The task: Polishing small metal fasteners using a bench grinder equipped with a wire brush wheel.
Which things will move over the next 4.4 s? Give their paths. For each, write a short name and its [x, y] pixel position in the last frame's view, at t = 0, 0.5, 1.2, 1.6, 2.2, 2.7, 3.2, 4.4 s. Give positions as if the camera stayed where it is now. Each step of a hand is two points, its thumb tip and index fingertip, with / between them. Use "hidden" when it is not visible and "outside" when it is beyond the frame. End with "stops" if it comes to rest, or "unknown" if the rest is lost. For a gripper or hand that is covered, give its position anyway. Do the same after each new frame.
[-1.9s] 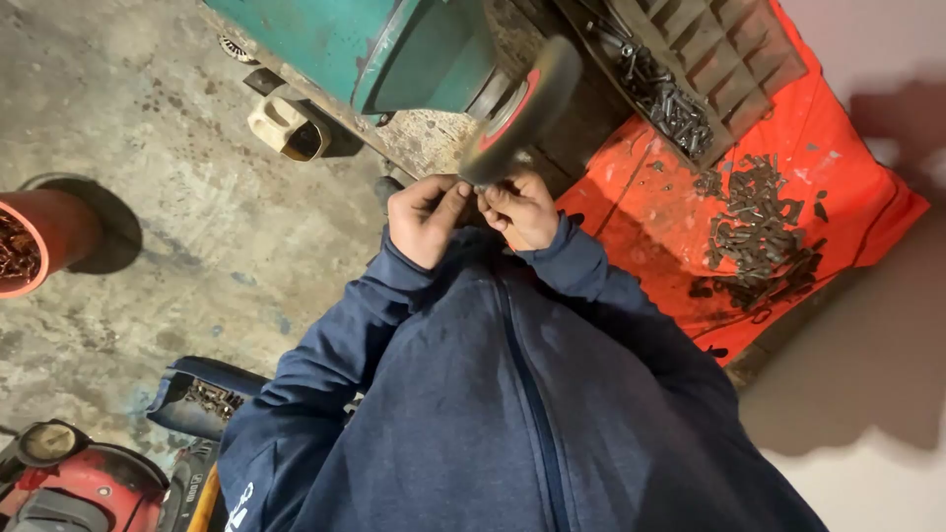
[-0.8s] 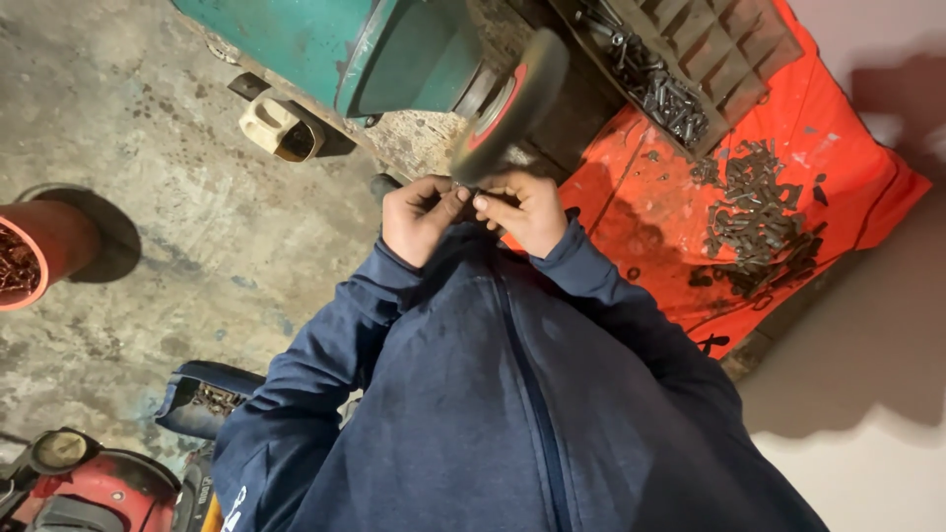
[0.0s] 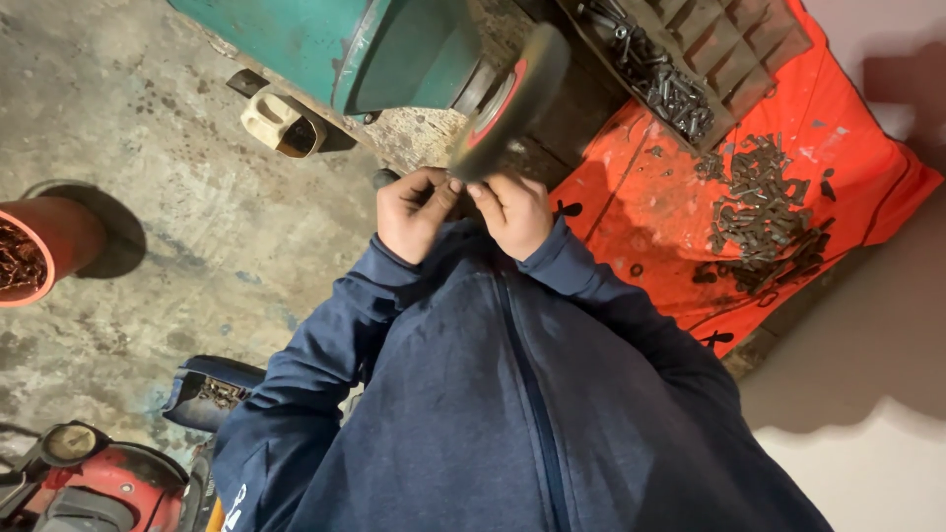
small metal bolt: [464, 182] [480, 181] [468, 181] [484, 180] [465, 182] [481, 180] stops
right hand: [472, 182]/[469, 171] [485, 186]/[488, 178] [475, 180]/[472, 171] [489, 185]/[491, 176] [478, 179]/[475, 166] [489, 183]/[492, 174] [472, 190]/[473, 173] [475, 194]/[475, 181]

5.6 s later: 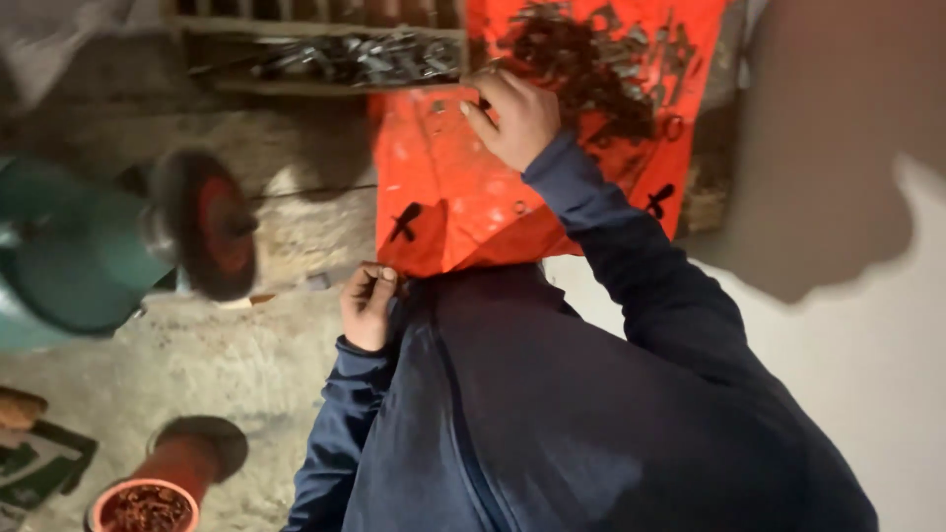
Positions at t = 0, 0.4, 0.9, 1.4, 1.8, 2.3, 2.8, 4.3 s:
rusty hex bolt: hidden hidden [564, 39] [366, 277] [280, 308] [264, 296] [268, 285] [280, 277]
left hand: [388, 272]/[393, 277] [454, 245]/[461, 265] [464, 244]/[464, 238] [363, 293]/[365, 281] [262, 331]/[255, 317] [240, 318]/[244, 307] [240, 301]/[243, 299] [254, 291]/[267, 296]
right hand: [464, 103]/[472, 81] [559, 55]/[564, 18] [564, 35]/[562, 24] [380, 263]/[368, 263] [306, 291]/[311, 311] [292, 277]/[296, 297] [295, 265]/[301, 291] [306, 261]/[303, 271]

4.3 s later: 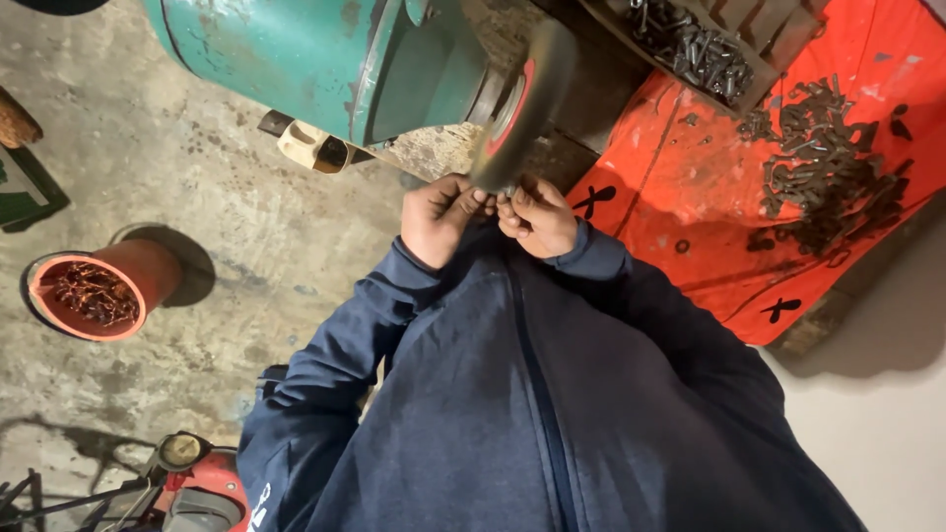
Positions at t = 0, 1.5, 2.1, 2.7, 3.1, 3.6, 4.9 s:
rusty hex bolt: [498, 191] [488, 191] [496, 191] [497, 190] [476, 186] [480, 185] [499, 194]
right hand: [521, 189]/[509, 195] [509, 188]/[489, 194] [519, 189]/[503, 210] [519, 190]/[502, 200] [503, 191]/[491, 193] [505, 188]/[490, 190] [513, 198]/[507, 193]

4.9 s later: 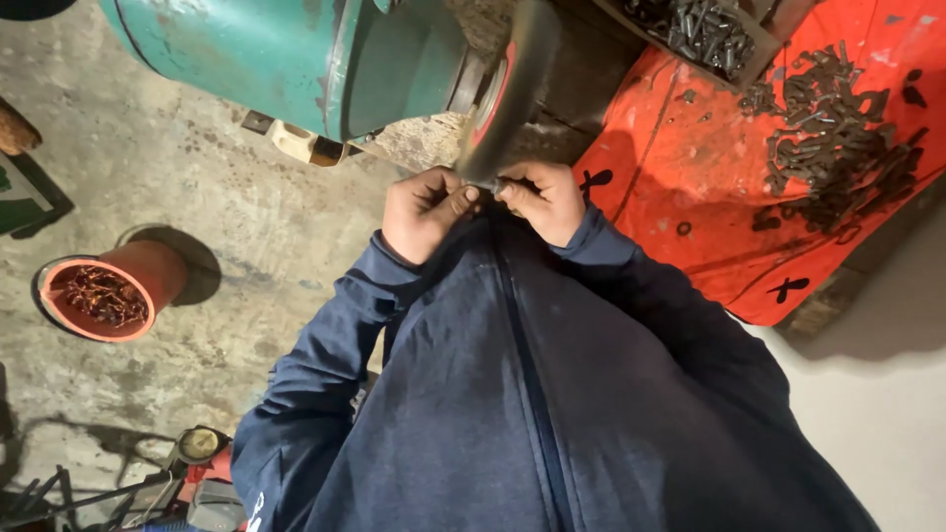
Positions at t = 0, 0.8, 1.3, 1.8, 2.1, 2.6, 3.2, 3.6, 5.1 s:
right hand: [502, 186]/[496, 182] [481, 182]/[473, 188] [480, 208]/[482, 179] [482, 195]/[486, 180] [484, 188]/[493, 175] [488, 185]/[497, 176] [489, 185]/[494, 182] [488, 183]/[490, 184] [500, 169]/[488, 187]

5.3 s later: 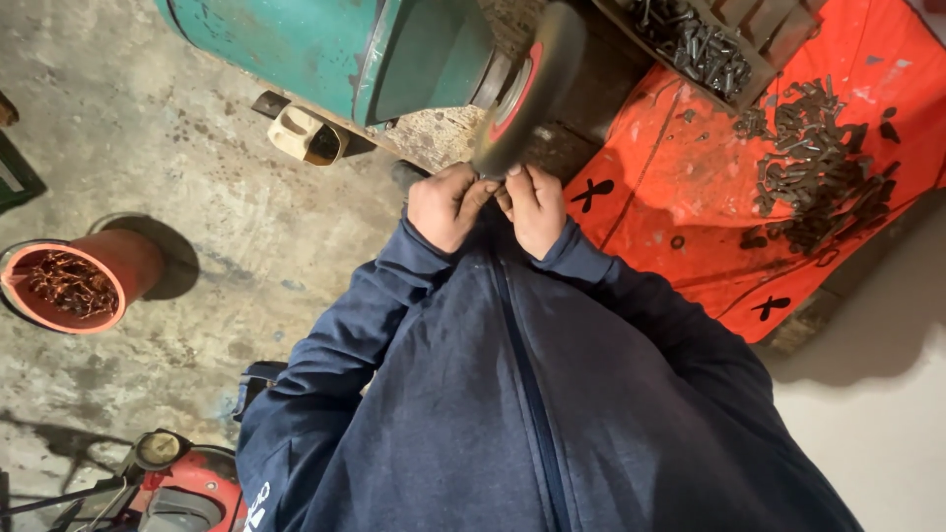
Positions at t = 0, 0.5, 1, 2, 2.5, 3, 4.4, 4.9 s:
rusty hex bolt: [492, 179] [496, 180] [492, 177] [505, 181] [498, 182] [517, 225] hidden hidden
left hand: [491, 185]/[486, 185] [494, 186]/[492, 184] [491, 184]/[474, 189] [496, 185]/[497, 194] [491, 186]/[493, 200] [512, 236]/[519, 216] [673, 258]/[670, 242] [645, 261]/[642, 247]
right hand: [510, 166]/[495, 184] [513, 164]/[506, 186] [507, 170]/[500, 193] [513, 180]/[493, 194] [501, 183]/[482, 189] [505, 227]/[501, 229] [847, 148]/[844, 131] [841, 159]/[839, 162]

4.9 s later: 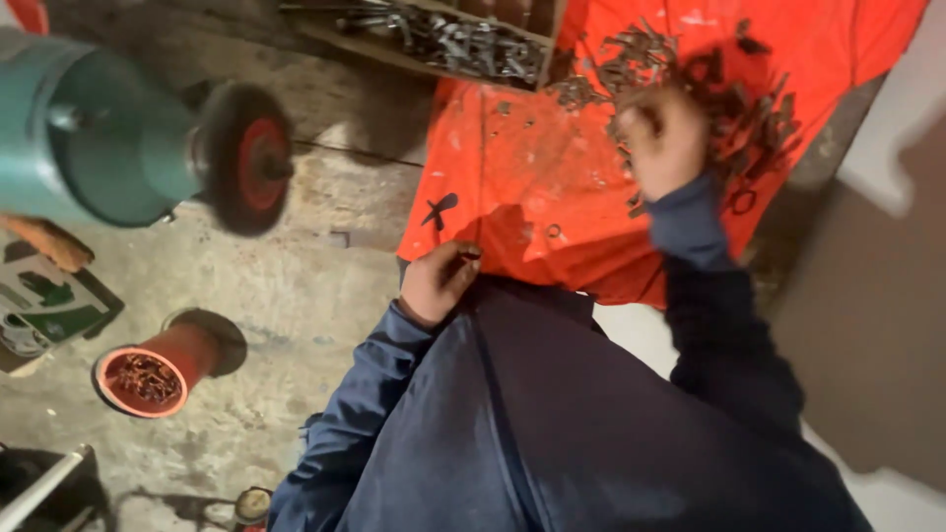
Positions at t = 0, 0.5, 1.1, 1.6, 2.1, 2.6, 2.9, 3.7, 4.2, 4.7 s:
small rusty bolt: [627, 115] [341, 252] [284, 249] [281, 238] [287, 229] [288, 231] [291, 231] [297, 232] [306, 230] [309, 229]
left hand: [474, 265]/[471, 252] [347, 269]/[354, 250] [292, 257]/[302, 250] [285, 246]/[297, 233] [289, 235]/[297, 232] [284, 237]/[283, 229] [287, 236]/[291, 232] [290, 235]/[297, 235] [293, 235]/[301, 235] [290, 233]/[292, 233]
right hand: [625, 109]/[627, 111] [340, 261]/[338, 242] [291, 256]/[276, 244] [287, 242]/[277, 231] [282, 230]/[279, 219] [288, 230]/[290, 223] [288, 228]/[291, 224] [297, 221]/[314, 238] [312, 214]/[322, 237] [326, 212]/[342, 232]

